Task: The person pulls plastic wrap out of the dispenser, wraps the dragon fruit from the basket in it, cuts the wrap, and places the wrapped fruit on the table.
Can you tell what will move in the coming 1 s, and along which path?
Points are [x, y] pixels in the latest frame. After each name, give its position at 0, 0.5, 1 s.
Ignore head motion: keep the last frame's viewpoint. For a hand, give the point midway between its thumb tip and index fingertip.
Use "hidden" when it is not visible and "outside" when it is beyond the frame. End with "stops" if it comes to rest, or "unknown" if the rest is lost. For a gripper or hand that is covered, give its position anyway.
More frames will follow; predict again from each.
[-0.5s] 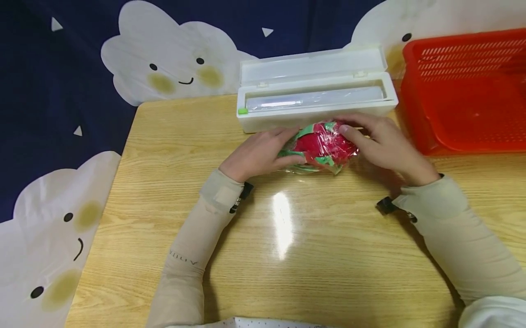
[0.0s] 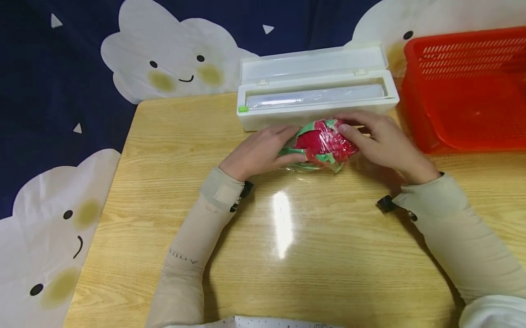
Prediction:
right hand: [338, 124] [339, 123] [348, 115]

